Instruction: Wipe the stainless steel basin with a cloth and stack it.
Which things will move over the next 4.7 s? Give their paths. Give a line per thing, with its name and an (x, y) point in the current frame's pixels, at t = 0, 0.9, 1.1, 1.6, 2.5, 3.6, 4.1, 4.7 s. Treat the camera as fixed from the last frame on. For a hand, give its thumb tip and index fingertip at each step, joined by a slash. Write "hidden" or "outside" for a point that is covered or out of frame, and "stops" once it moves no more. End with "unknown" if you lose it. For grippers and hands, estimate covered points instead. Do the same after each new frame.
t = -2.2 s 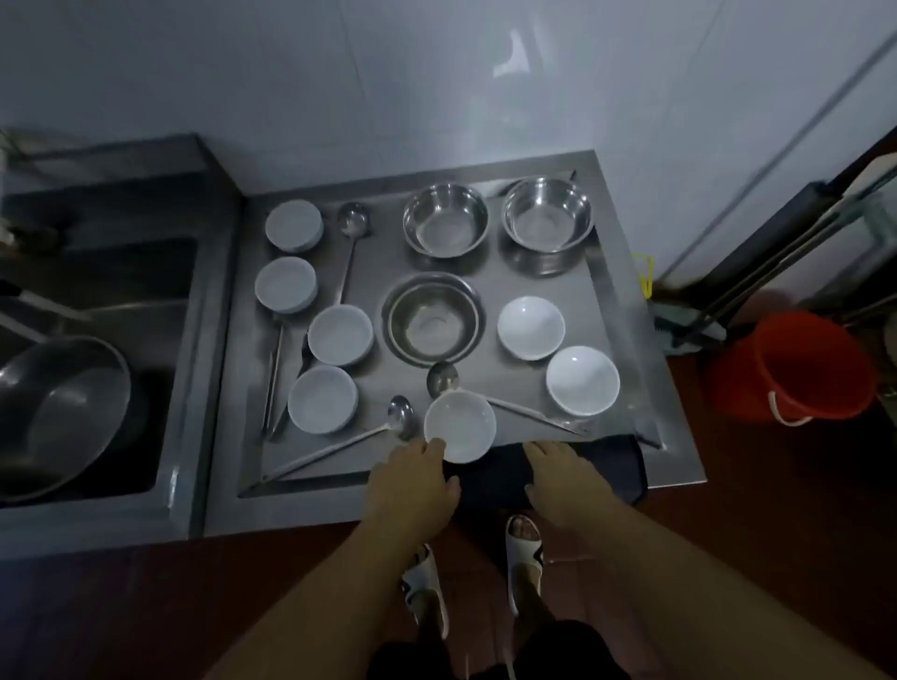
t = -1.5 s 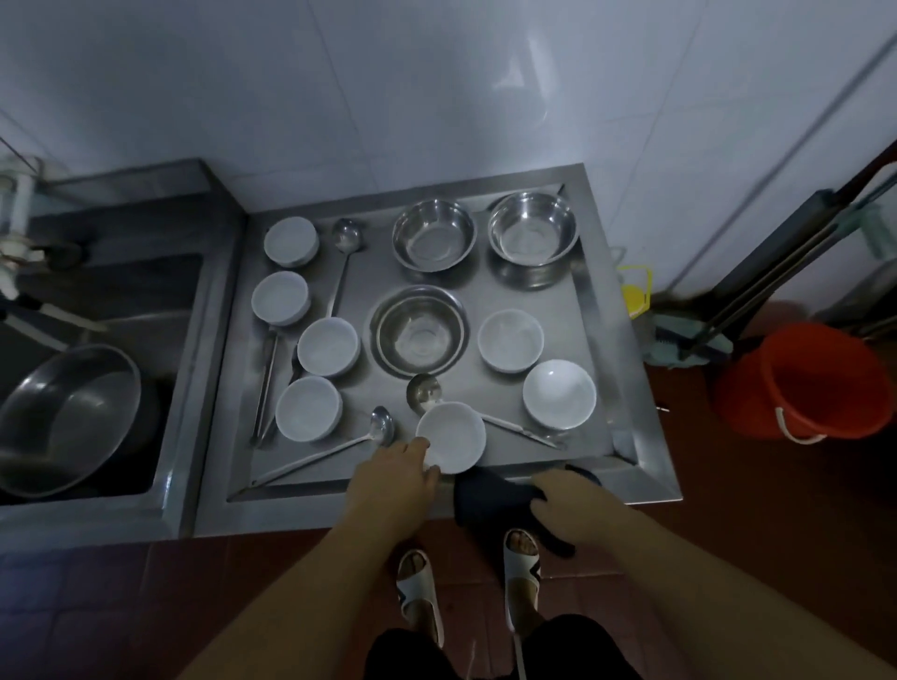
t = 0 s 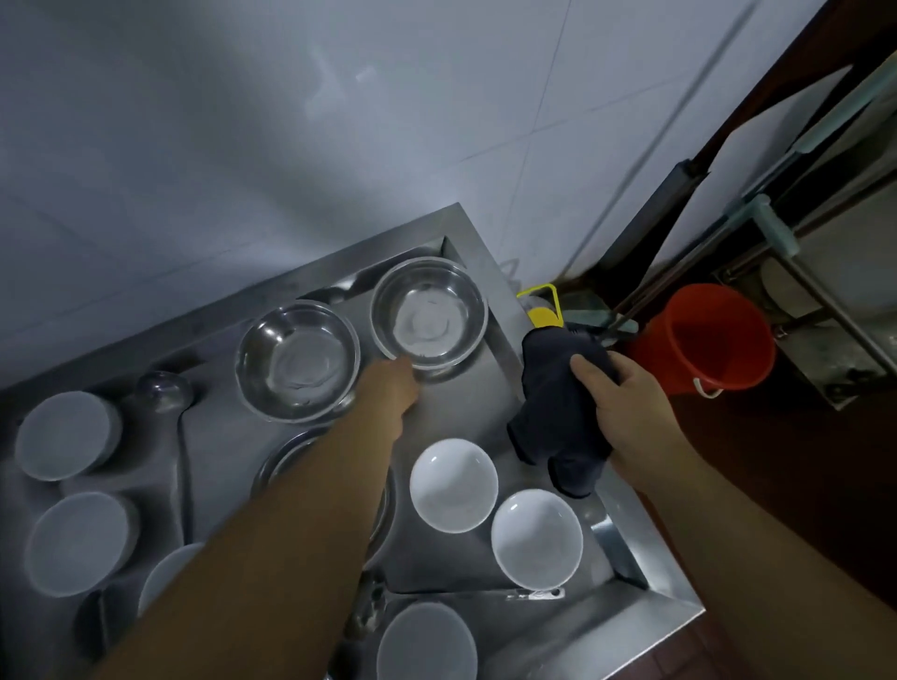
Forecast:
dark cloth: (561, 407) (555, 407) (547, 437) outside outside (426, 652) outside outside
stainless steel basin: (429, 314) (433, 369) (452, 431) outside outside outside outside outside
left hand: (406, 363)/(408, 373) (406, 399)/(409, 395) (443, 486)/(445, 452) outside unknown
right hand: (576, 354)/(570, 351) (557, 352)/(550, 362) (572, 403)/(544, 406) outside unknown

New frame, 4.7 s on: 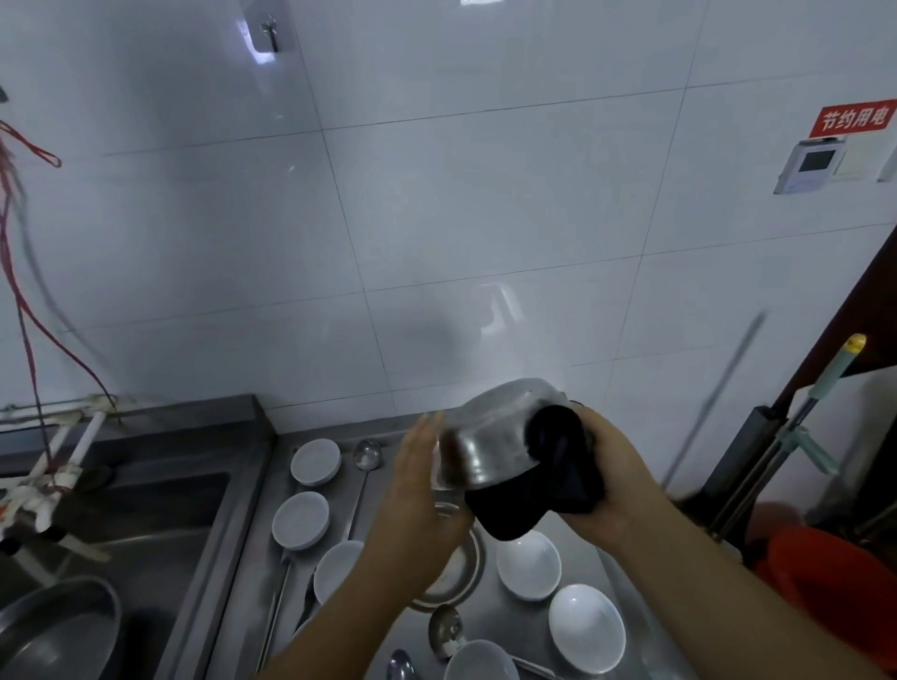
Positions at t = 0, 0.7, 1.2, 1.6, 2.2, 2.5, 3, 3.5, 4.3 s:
dark cloth: (544, 474) (532, 543) (532, 457) (499, 472) (554, 453) (519, 481) (505, 436) (521, 458) (592, 479)
stainless steel basin: (498, 435) (466, 434) (459, 442) (475, 493) (500, 451) (480, 431) (472, 420) (476, 438) (522, 468)
left hand: (473, 497)/(454, 418) (408, 435)/(431, 432) (440, 437)/(468, 431) (470, 458)/(495, 458) (466, 447)/(496, 433) (460, 433)/(489, 427) (477, 449)/(503, 440) (445, 419)/(480, 413) (550, 524)/(567, 524)
right hand: (546, 410)/(534, 414) (569, 448)/(524, 468) (533, 461)/(529, 403) (486, 478)/(480, 448) (544, 408)/(514, 424) (521, 425)/(480, 437) (487, 438)/(481, 391) (521, 392)/(497, 411) (576, 397)/(550, 421)

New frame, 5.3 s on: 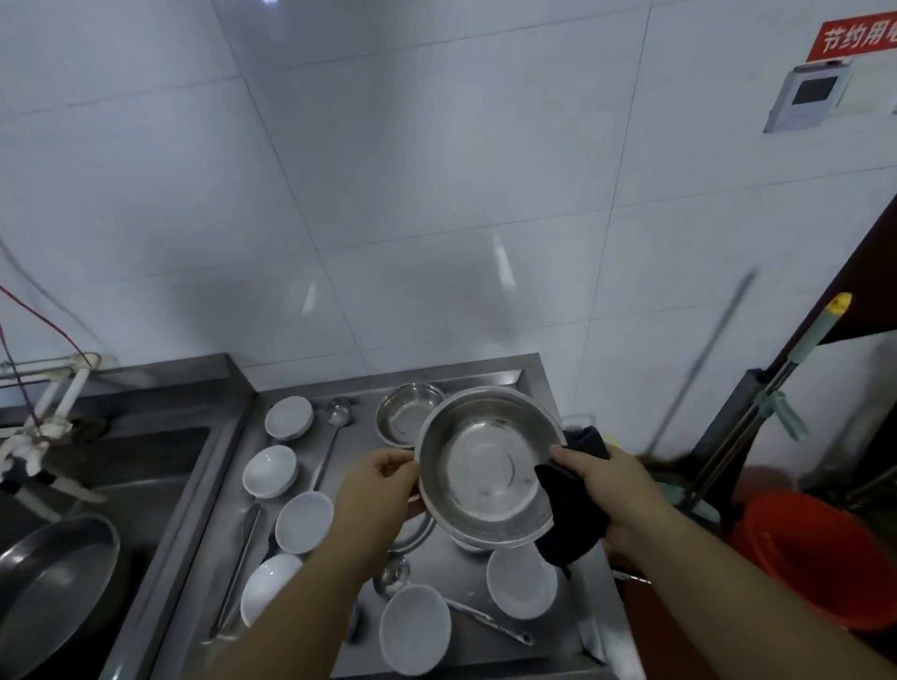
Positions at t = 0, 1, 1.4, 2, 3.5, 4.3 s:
dark cloth: (573, 505) (541, 439) (531, 434) (532, 433) (443, 431) (365, 439)
stainless steel basin: (489, 465) (498, 436) (494, 426) (493, 422) (497, 436) (497, 436)
stainless steel basin: (406, 415) (406, 415) (406, 415) (406, 415) (405, 413) (381, 445)
left hand: (421, 466)/(436, 465) (452, 430)/(452, 428) (462, 429)/(468, 415) (462, 431)/(467, 428) (383, 425)/(384, 435) (343, 468)/(366, 463)
right hand: (548, 449)/(554, 449) (539, 424)/(541, 419) (533, 422)/(532, 419) (534, 415)/(540, 413) (441, 432)/(436, 422) (342, 434)/(358, 413)

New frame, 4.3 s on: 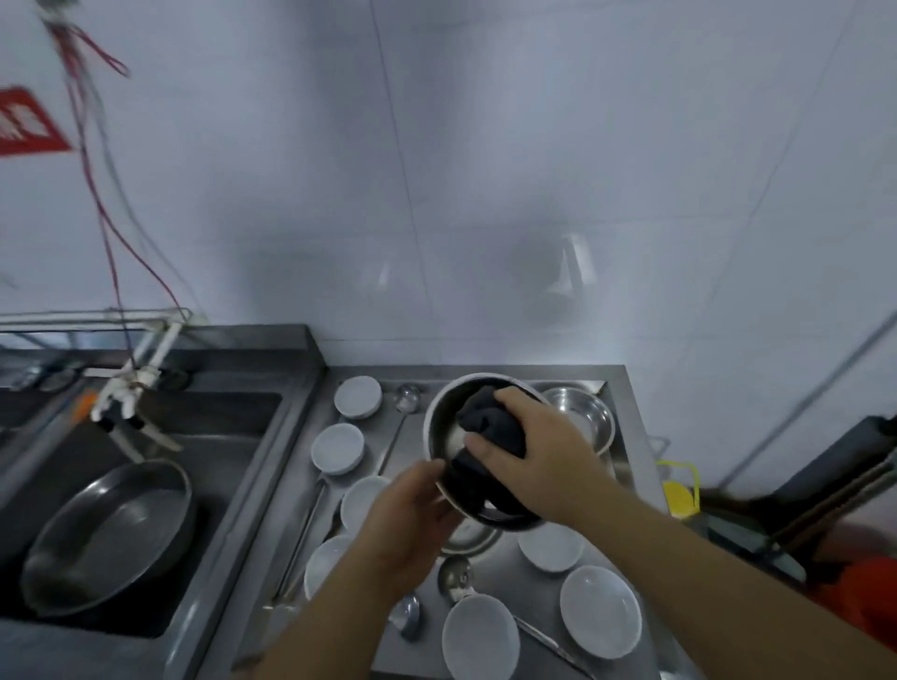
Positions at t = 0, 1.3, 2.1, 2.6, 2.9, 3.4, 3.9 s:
dark cloth: (488, 446) (424, 405) (447, 370) (488, 412) (453, 419) (489, 334) (476, 345)
stainless steel basin: (484, 449) (420, 401) (488, 369) (467, 311) (492, 356) (471, 332) (490, 346)
left hand: (448, 469)/(468, 466) (371, 457)/(391, 411) (442, 435)/(455, 400) (425, 397)/(434, 332) (429, 430)/(444, 377) (439, 417)/(439, 348) (444, 439)/(455, 369)
right hand: (464, 437)/(480, 415) (422, 369)/(422, 345) (433, 337)/(434, 328) (465, 367)/(477, 380) (429, 372)/(419, 360) (517, 275)/(510, 298) (475, 288)/(483, 281)

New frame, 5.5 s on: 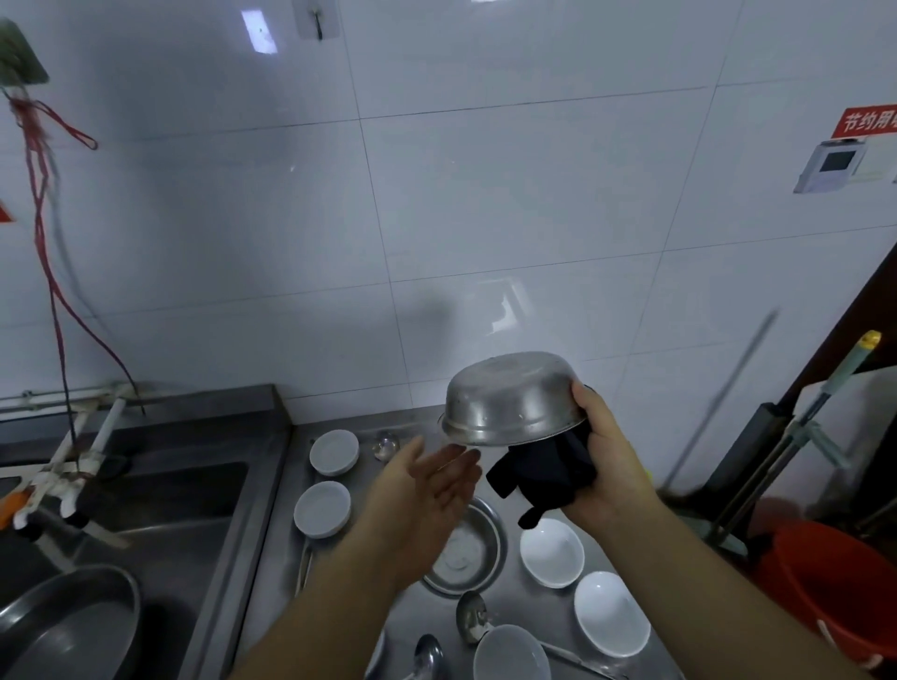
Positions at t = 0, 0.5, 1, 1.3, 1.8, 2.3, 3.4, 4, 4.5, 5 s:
dark cloth: (544, 470) (552, 516) (497, 425) (504, 421) (531, 396) (469, 439) (480, 515) (529, 548) (607, 507) (619, 457)
stainless steel basin: (512, 400) (445, 391) (473, 384) (473, 462) (468, 396) (444, 373) (412, 452) (463, 483) (540, 466) (562, 439)
left hand: (426, 443)/(465, 453) (402, 366)/(426, 364) (461, 397)/(488, 380) (460, 405)/(496, 393) (438, 381)/(464, 352) (436, 375)/(460, 356) (434, 523)/(456, 484) (397, 473)/(408, 474) (482, 467)/(487, 464) (520, 447)/(525, 441)
right hand: (565, 383)/(522, 397) (564, 444)/(530, 458) (476, 466)/(469, 406) (495, 406)/(477, 380) (528, 351)/(496, 362) (463, 383)/(462, 384) (467, 454)/(471, 465) (523, 472)/(524, 463) (597, 469)/(598, 472) (614, 443)/(618, 439)

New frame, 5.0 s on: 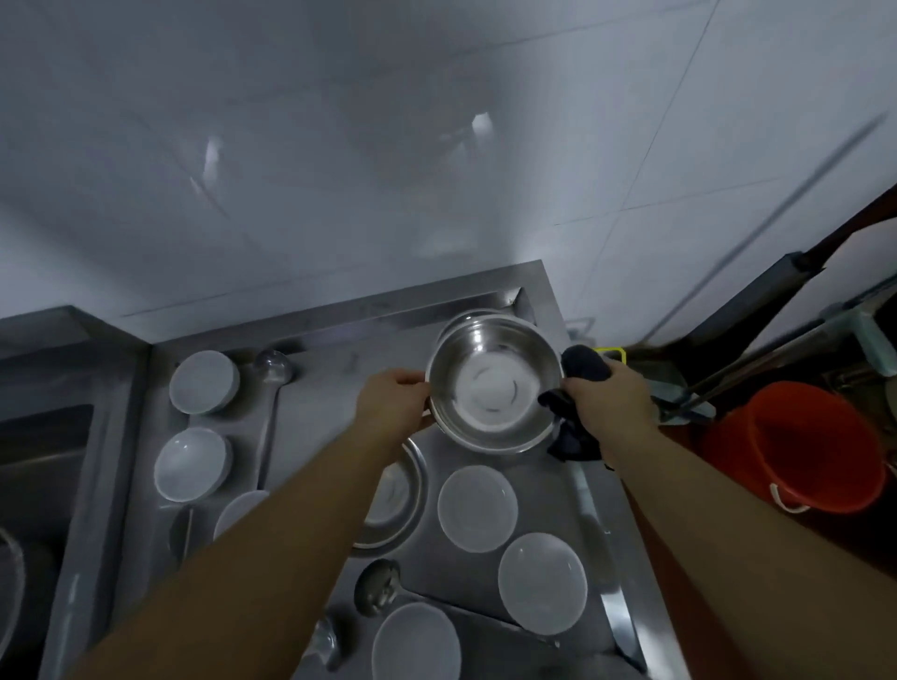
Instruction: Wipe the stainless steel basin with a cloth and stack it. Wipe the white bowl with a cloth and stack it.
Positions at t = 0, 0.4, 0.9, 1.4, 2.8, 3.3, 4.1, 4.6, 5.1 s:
dark cloth: (575, 407) (551, 377) (540, 372) (559, 410) (361, 501) outside outside outside outside
stainless steel basin: (493, 383) (489, 357) (480, 351) stops
white bowl: (476, 509) (476, 509) (476, 509) (476, 509) (354, 473) (138, 595) outside outside outside
left hand: (432, 395)/(438, 388) (437, 363)/(435, 356) (431, 354)/(429, 350) (442, 412)/(442, 409) (343, 516)/(366, 499) outside/(147, 570) outside unknown
right hand: (570, 384)/(576, 379) (551, 359)/(557, 360) (537, 350)/(543, 355) (554, 386)/(565, 393) (346, 519)/(353, 445) outside outside outside outside

